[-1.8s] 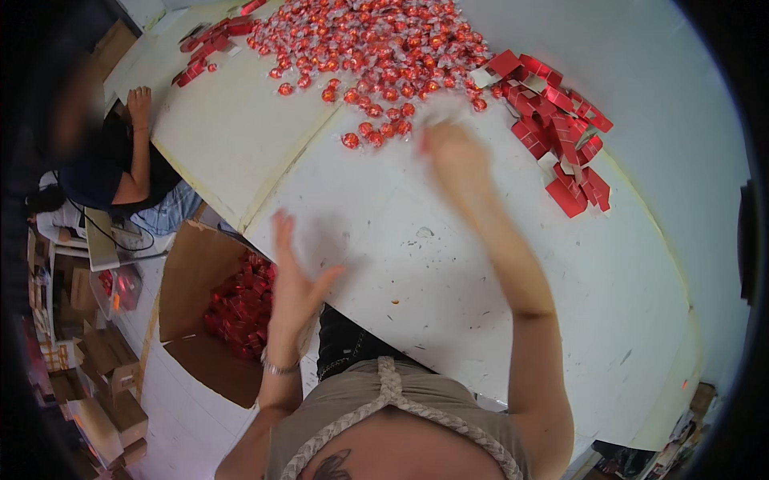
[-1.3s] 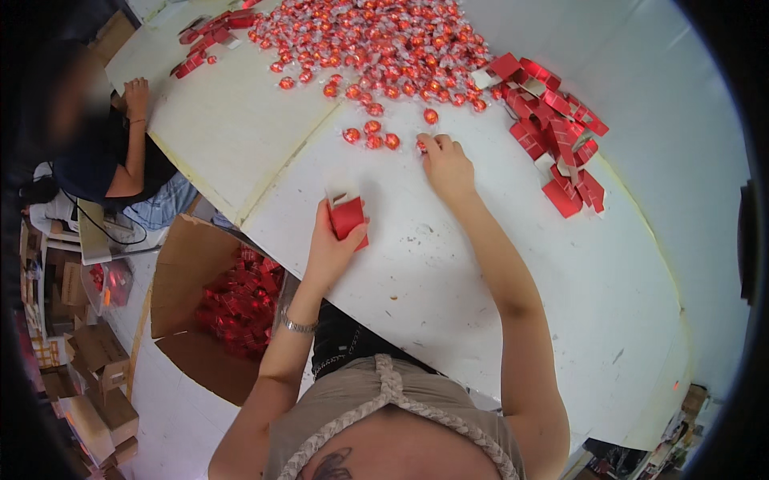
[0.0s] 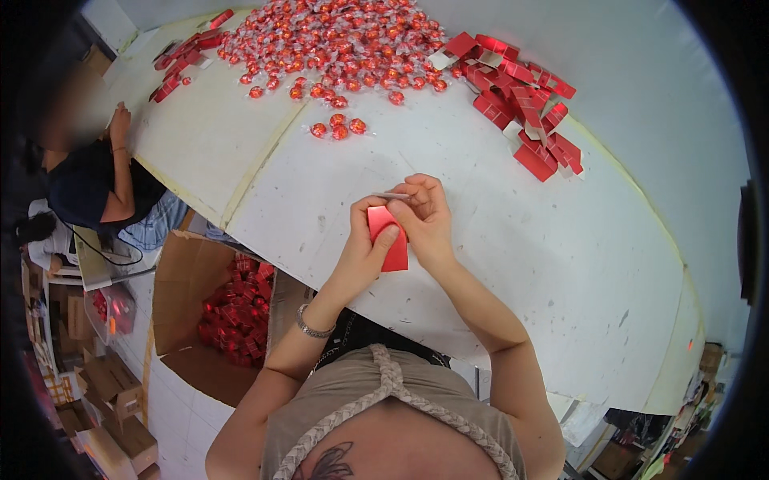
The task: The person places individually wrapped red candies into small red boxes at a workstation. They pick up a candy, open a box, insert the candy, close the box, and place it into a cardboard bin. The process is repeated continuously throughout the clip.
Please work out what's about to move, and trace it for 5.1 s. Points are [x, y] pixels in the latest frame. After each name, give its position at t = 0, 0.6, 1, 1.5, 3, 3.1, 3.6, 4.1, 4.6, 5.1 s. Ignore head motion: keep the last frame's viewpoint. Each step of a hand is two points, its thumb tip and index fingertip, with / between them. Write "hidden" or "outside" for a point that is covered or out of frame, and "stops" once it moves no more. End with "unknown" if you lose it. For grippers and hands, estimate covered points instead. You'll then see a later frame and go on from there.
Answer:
small red box: [535, 161] [535, 161] [536, 162] [314, 215] [394, 247] [393, 245] [393, 243] [257, 261] hidden hidden
small red box: hidden hidden hidden [482, 167] [482, 167] [482, 167] [482, 167] [481, 163] [286, 222] [374, 217]
red wrapped candy: [318, 130] [318, 130] [318, 130] [318, 130] [318, 130] [318, 130] [318, 130] [318, 130] [326, 126] [354, 134]
red wrapped candy: [338, 120] [338, 120] [338, 120] [338, 120] [338, 120] [338, 120] [338, 120] [338, 120] [353, 141] [375, 172]
left hand: [394, 229]/[381, 204] [398, 244]/[377, 199] [242, 271]/[228, 255] [319, 203]/[311, 196] [412, 247]/[394, 213] [413, 245]/[392, 212] [412, 251]/[374, 205] [271, 259]/[262, 244] [287, 212]/[277, 201] [385, 212]/[372, 186]
right hand: [396, 200]/[394, 195] [405, 212]/[395, 204] [530, 165]/[550, 143] [338, 150]/[350, 134] [402, 218]/[401, 212] [404, 210]/[402, 208] [401, 213]/[395, 207] [459, 181]/[473, 157] [321, 136]/[330, 123] [368, 184]/[383, 166]

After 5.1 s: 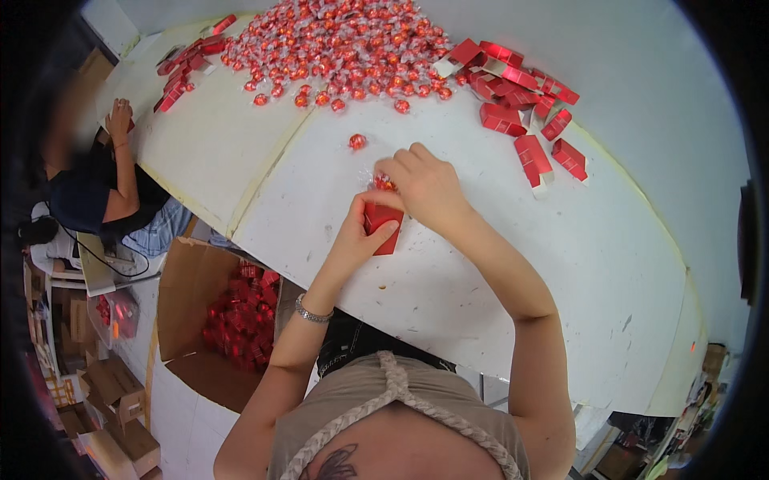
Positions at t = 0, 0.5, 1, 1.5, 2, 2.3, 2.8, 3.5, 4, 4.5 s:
small red box: [382, 227] [394, 228] [401, 225] [407, 247] [405, 257] [267, 253] hidden hidden hidden hidden
small red box: [532, 160] [532, 160] [532, 160] [532, 160] [532, 160] [532, 160] [303, 213] [384, 213] [402, 233] [403, 226]
red wrapped candy: [357, 142] [357, 142] [357, 142] [357, 142] [357, 142] [357, 142] [357, 142] [381, 201] hidden hidden
red wrapped candy: [384, 184] [400, 205] hidden hidden hidden hidden hidden hidden hidden hidden
red wrapped candy: [401, 106] [401, 106] [401, 106] [401, 106] [401, 106] [401, 106] [411, 102] [397, 201] [414, 211] [415, 217]
left hand: [392, 221]/[380, 195] [412, 233]/[398, 199] [418, 236]/[395, 195] [412, 234]/[401, 212] [406, 251]/[383, 211] [275, 260]/[267, 246] [312, 227]/[299, 200] [401, 228]/[379, 196] [421, 250]/[396, 211] [419, 246]/[385, 197]
right hand: [376, 194]/[391, 177] [391, 208]/[408, 191] [414, 223]/[410, 205] [418, 213]/[411, 204] [418, 231]/[405, 223] [507, 175]/[522, 165] [376, 114]/[391, 105] [387, 219]/[397, 193] [405, 224]/[412, 206] [421, 228]/[422, 209]

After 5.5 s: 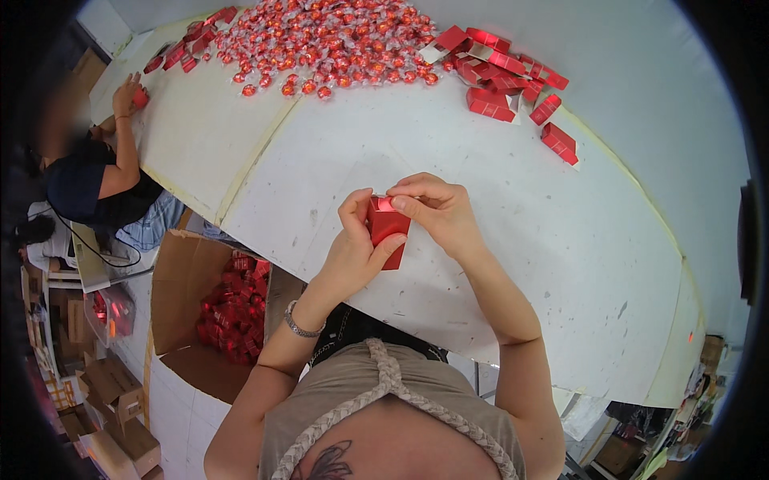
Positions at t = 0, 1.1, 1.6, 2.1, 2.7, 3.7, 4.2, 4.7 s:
small red box: [490, 104] [490, 104] [483, 109] [483, 197] [353, 209] [355, 233] [353, 227] [382, 241]
small red box: [448, 40] [448, 40] [454, 46] [480, 118] stops
small red box: hidden hidden hidden [510, 148] [512, 167] stops
red wrapped candy: hidden hidden hidden [434, 167] [434, 167] [431, 196] [390, 207] hidden
red wrapped candy: hidden hidden hidden [451, 161] hidden hidden [402, 180] [391, 193]
pile of red wrapped candies: [327, 42] [338, 34] [355, 53] [356, 72] stops
left hand: [400, 235]/[365, 193] [320, 39]/[301, 31] [363, 82]/[346, 66] [389, 156]/[367, 110] [369, 228]/[356, 202] [359, 243]/[336, 209] [360, 237]/[339, 195] [400, 253]/[375, 208]
right hand: [398, 202]/[390, 193] [374, 29]/[397, 17] [449, 58]/[466, 38] [494, 153]/[506, 141] [432, 175]/[449, 158] [424, 210]/[436, 188] [378, 219]/[389, 190] [397, 214]/[391, 200]

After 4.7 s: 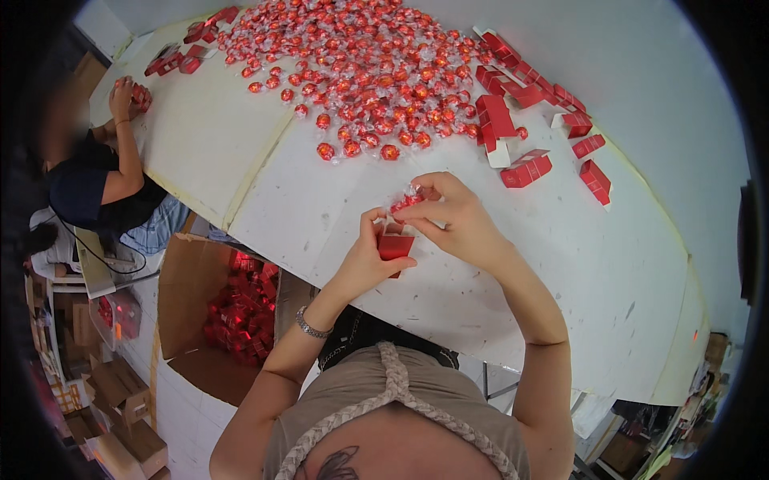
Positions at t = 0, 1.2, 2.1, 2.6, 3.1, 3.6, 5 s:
small red box: [394, 245] [400, 243] [388, 249] [383, 245] [276, 248] hidden hidden
small red box: [495, 120] [495, 120] [495, 120] [495, 120] [495, 120] [342, 220] [401, 230]
left hand: [414, 259]/[388, 212] [417, 243]/[388, 209] [404, 255]/[383, 206] [398, 249]/[380, 205] [290, 249]/[278, 233] [352, 241]/[337, 203] [418, 243]/[398, 194]
right hand: [413, 221]/[407, 206] [415, 221]/[409, 209] [408, 226]/[398, 215] [399, 224]/[392, 214] [453, 166]/[466, 148] [388, 168]/[398, 145] [397, 225]/[407, 208]

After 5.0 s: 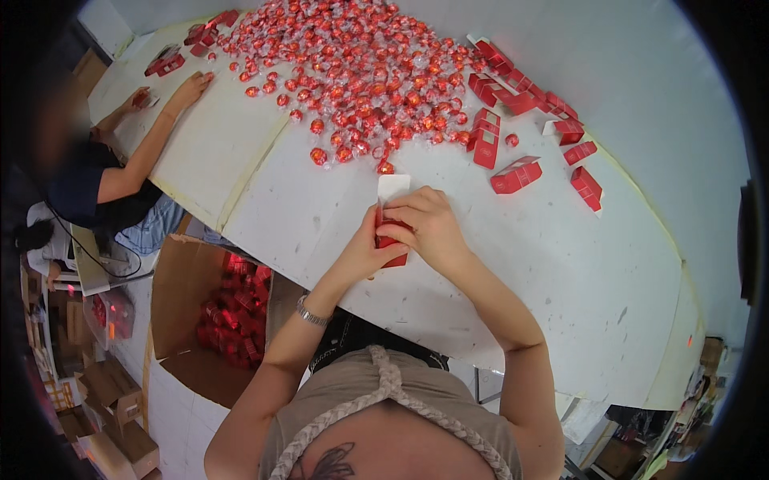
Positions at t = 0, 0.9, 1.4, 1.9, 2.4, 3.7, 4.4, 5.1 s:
small red box: [392, 235] [386, 245] [379, 248] hidden hidden hidden hidden hidden
small red box: [484, 138] [484, 138] [484, 138] [470, 134] [324, 222] [392, 245] [378, 258] hidden
small red box: [515, 176] [515, 176] [515, 176] [515, 176] [515, 176] [515, 176] [515, 176] [372, 225]
red wrapped candy: [512, 140] [512, 140] [512, 140] [512, 140] [512, 140] [512, 140] [512, 140] [483, 118]
left hand: [407, 247]/[388, 199] [396, 244]/[372, 210] [388, 250]/[371, 212] [283, 266]/[260, 228] [343, 229]/[323, 205] [398, 241]/[384, 214] [372, 262]/[362, 233] [384, 233]/[370, 206]
right hand: [386, 229]/[395, 212] [396, 214]/[391, 207] [397, 230]/[383, 222] [466, 157]/[473, 135] [381, 173]/[384, 158] [397, 215]/[393, 212] [426, 231]/[419, 218] [464, 122]/[477, 107]

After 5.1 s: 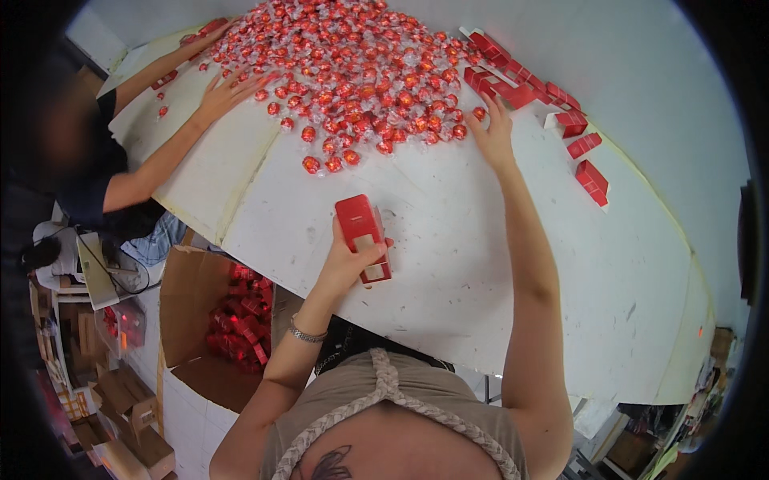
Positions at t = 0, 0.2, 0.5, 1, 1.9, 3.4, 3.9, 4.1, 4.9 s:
small red box: [363, 238] [343, 230] [371, 241] [386, 242] [447, 236] hidden hidden hidden hidden
small red box: [591, 182] [591, 182] [591, 182] [591, 182] [591, 182] [367, 256] [381, 217] [387, 218] [394, 251]
red wrapped candy: [478, 114] [449, 136] [456, 191] [406, 225] hidden hidden hidden hidden hidden
red wrapped candy: hidden hidden hidden [443, 177] [443, 177] [443, 177] [432, 192] [389, 202] hidden
left hand: [379, 242]/[364, 214] [359, 242]/[341, 207] [367, 263]/[360, 228] [387, 262]/[375, 224] [426, 259]/[409, 232] [363, 246]/[375, 221] [392, 247]/[367, 202] [404, 247]/[382, 202] [405, 250]/[392, 223]
right hand: [458, 119]/[472, 102] [443, 139]/[457, 120] [442, 194]/[456, 175] [398, 229]/[403, 211] [439, 211]/[436, 192] [391, 251]/[379, 203] [401, 201]/[408, 185] [391, 192]/[402, 184] [400, 217]/[398, 214]

